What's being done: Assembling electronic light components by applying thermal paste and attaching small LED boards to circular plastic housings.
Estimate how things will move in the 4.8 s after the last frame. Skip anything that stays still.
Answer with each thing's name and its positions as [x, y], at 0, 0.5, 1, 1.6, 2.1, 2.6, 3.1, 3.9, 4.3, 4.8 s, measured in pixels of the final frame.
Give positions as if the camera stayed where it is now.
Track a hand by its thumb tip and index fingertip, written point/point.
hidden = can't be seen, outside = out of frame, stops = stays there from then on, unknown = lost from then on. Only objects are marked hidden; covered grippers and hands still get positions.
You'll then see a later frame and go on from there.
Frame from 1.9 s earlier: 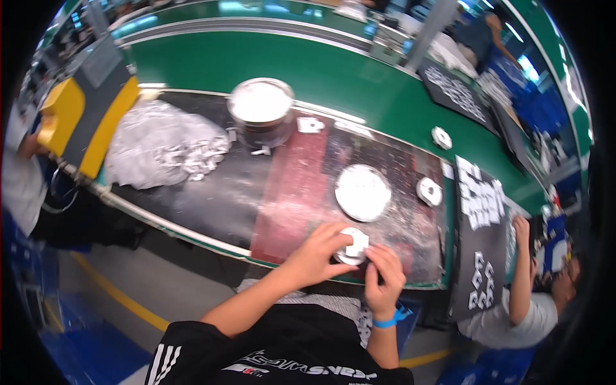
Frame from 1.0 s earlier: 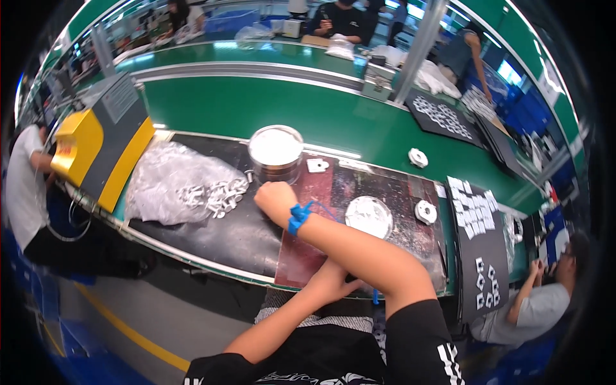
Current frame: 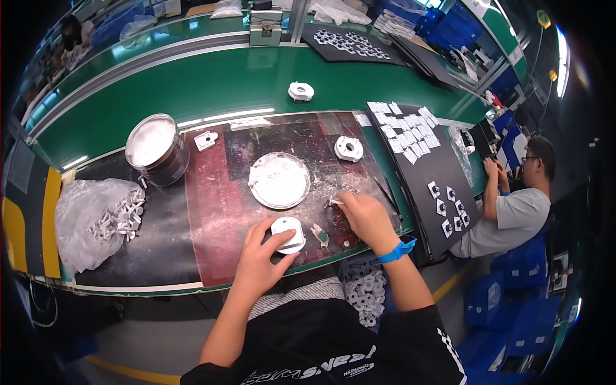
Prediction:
round white housing with board: [288, 235] [286, 237] [285, 239] [286, 238] [291, 239] [294, 239] [294, 239] [295, 241] [289, 222] [261, 83]
small white plastic pin: [334, 201] [311, 178] [276, 164] [278, 164] [307, 206] [301, 205] [303, 208] [299, 222] hidden hidden
left hand: [294, 255]/[292, 234] [296, 255]/[293, 233] [297, 254]/[296, 232] [298, 253]/[297, 232] [297, 257]/[298, 235] [300, 259]/[302, 236] [300, 258]/[302, 235] [299, 260]/[303, 237] [289, 241]/[288, 214] [261, 103]/[252, 90]
right hand: [345, 207]/[343, 202] [314, 181]/[315, 175] [280, 166]/[281, 162] [283, 164]/[287, 163] [310, 209]/[307, 195] [302, 208]/[303, 199] [303, 213]/[305, 204] [316, 222]/[303, 220] [343, 212]/[341, 203] [337, 229]/[335, 226]

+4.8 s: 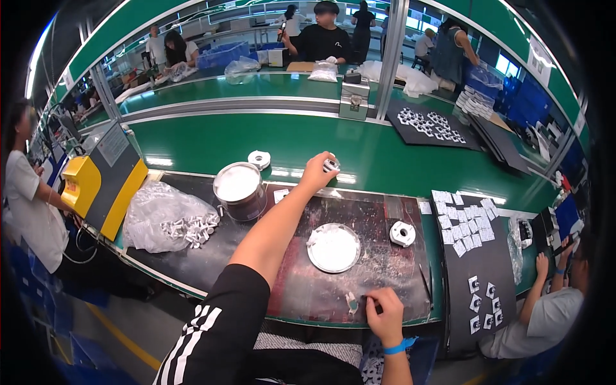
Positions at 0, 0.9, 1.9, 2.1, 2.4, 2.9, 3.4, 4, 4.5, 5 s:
round white housing with board: [331, 166] [300, 166] stops
round white plastic housing: [259, 160] [259, 160] [326, 283] [347, 297] [338, 296] [337, 301] [336, 300] stops
square LED board with lens: [475, 324] [475, 324] [475, 324] [475, 324] [475, 324] [469, 314] [450, 308] [354, 327] [343, 303] [333, 296]
left hand: [340, 173]/[334, 160] [234, 163]/[254, 136] [330, 303]/[312, 265] [335, 319]/[327, 293] [328, 316]/[327, 279] [330, 318]/[333, 280] [327, 317]/[325, 298] [337, 321]/[340, 335] [329, 315]/[326, 275] [332, 313]/[333, 278]
right hand: [371, 299]/[371, 296] [374, 301]/[373, 298] [349, 309]/[354, 288] [349, 300]/[354, 280] [343, 295]/[345, 276] [461, 315]/[471, 306] [446, 316]/[457, 298] [345, 339]/[362, 311] [344, 312]/[349, 291] [338, 308]/[338, 295]

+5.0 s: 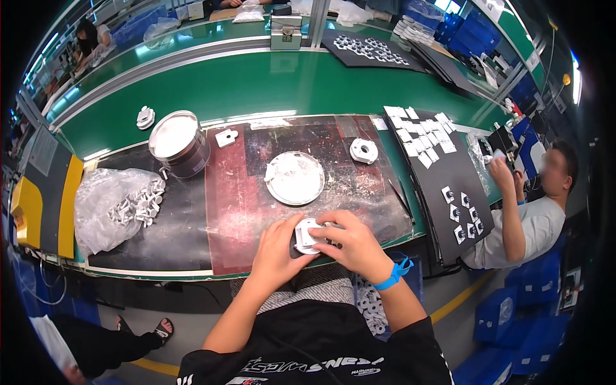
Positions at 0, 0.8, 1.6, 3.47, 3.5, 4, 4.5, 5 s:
round white plastic housing: [308, 237] [309, 237] [311, 234] [311, 236] [311, 236] [316, 236] [322, 237] [325, 240]
square LED board with lens: [310, 234] [311, 234] [312, 231] [311, 232] [311, 232] [316, 227] [322, 234] [325, 236]
small white plastic pin: hidden hidden hidden [309, 210] [312, 209] [313, 161] [302, 160] [312, 151]
left hand: [313, 254]/[302, 214] [314, 254]/[303, 217] [316, 254]/[313, 223] [307, 207]/[309, 201] [308, 208]/[309, 201] [329, 266]/[346, 222] [327, 257]/[342, 220] [327, 258]/[334, 216]
right hand: [318, 246]/[314, 231] [318, 250]/[312, 235] [329, 250]/[317, 239] [317, 211]/[321, 204] [319, 211]/[322, 202] [318, 164]/[320, 157] [305, 161]/[307, 156] [316, 159]/[315, 142]

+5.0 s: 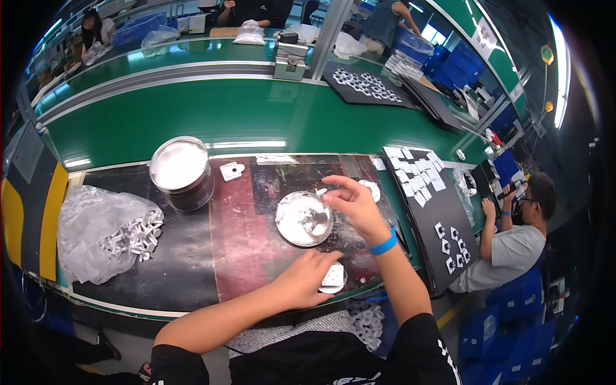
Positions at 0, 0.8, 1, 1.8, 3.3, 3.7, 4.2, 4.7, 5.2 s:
round white plastic housing: [333, 278] [340, 277] [340, 276] [341, 283] [229, 262] [167, 269] [183, 274] stops
round white plastic housing: [370, 191] [370, 191] [370, 191] [370, 191] [370, 191] [370, 191] [364, 196] [338, 274] [312, 278]
square LED board with lens: [333, 275] [343, 270] [343, 268] [346, 277] [225, 259] [165, 267] [180, 271] stops
small white plastic pin: [321, 193] [351, 242] [346, 245] [346, 264] [219, 245] [158, 258] [170, 261] stops
left hand: [332, 294]/[341, 256] [345, 297]/[331, 253] [344, 298]/[329, 253] [343, 305]/[332, 257] [246, 283]/[204, 235] [177, 288]/[142, 248] [190, 314]/[169, 295] [332, 294]/[323, 255] [307, 294]/[299, 249]
right hand: [326, 201]/[324, 183] [353, 245]/[354, 233] [349, 246]/[350, 235] [352, 267]/[346, 260] [356, 267]/[354, 258] [353, 259]/[350, 251] [359, 209]/[364, 183] [335, 299]/[357, 253] [442, 268]/[450, 260]

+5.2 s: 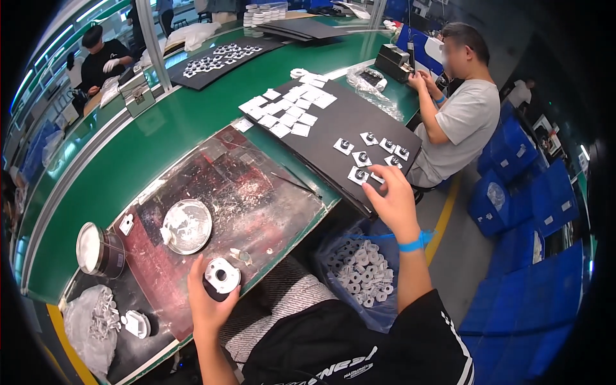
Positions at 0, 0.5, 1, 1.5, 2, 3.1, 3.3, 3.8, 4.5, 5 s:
square LED board with lens: [358, 175] [287, 238] [246, 291] [197, 239] [205, 278] [205, 274] [204, 273] [208, 271] [214, 269] [208, 267]
small white plastic pin: hidden hidden hidden hidden hidden hidden hidden [114, 306] [160, 240] [206, 188]
left hand: [237, 289]/[199, 256] [233, 300]/[235, 303] [242, 296]/[261, 302] [245, 284]/[205, 260] [244, 283]/[204, 257] [238, 278]/[221, 262] [240, 276]/[224, 261] [242, 276]/[220, 254] [240, 279]/[228, 265] [237, 280]/[226, 265]
right hand: [366, 186]/[371, 173] [305, 242]/[297, 220] [261, 306]/[244, 274] [221, 246]/[205, 223] [233, 277]/[215, 269] [232, 269]/[211, 253] [229, 269]/[206, 253] [121, 311]/[116, 303] [118, 288]/[109, 287] [212, 189]/[210, 183]

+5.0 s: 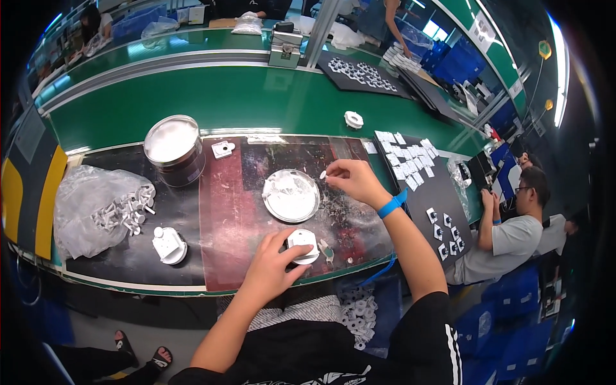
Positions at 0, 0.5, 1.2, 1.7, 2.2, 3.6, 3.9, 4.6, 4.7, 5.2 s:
round white plastic housing: [302, 246] [305, 246] [305, 246] [304, 246] hidden hidden [304, 248] [305, 247] [305, 245] [313, 256]
square LED board with lens: [302, 243] [304, 243] [304, 243] [303, 242] hidden hidden [304, 244] [305, 243] [305, 242] [310, 254]
small white plastic pin: [323, 175] [315, 176] [318, 180] [320, 184] [321, 189] [315, 184] [315, 184] [331, 181] [333, 191] [322, 223]
right hand: [329, 180]/[329, 174] [322, 178]/[320, 174] [324, 183]/[323, 179] [326, 186]/[324, 180] [329, 192]/[327, 187] [321, 184]/[317, 182] [322, 185]/[319, 185] [336, 185]/[331, 175] [338, 195]/[333, 184] [324, 225]/[323, 214]

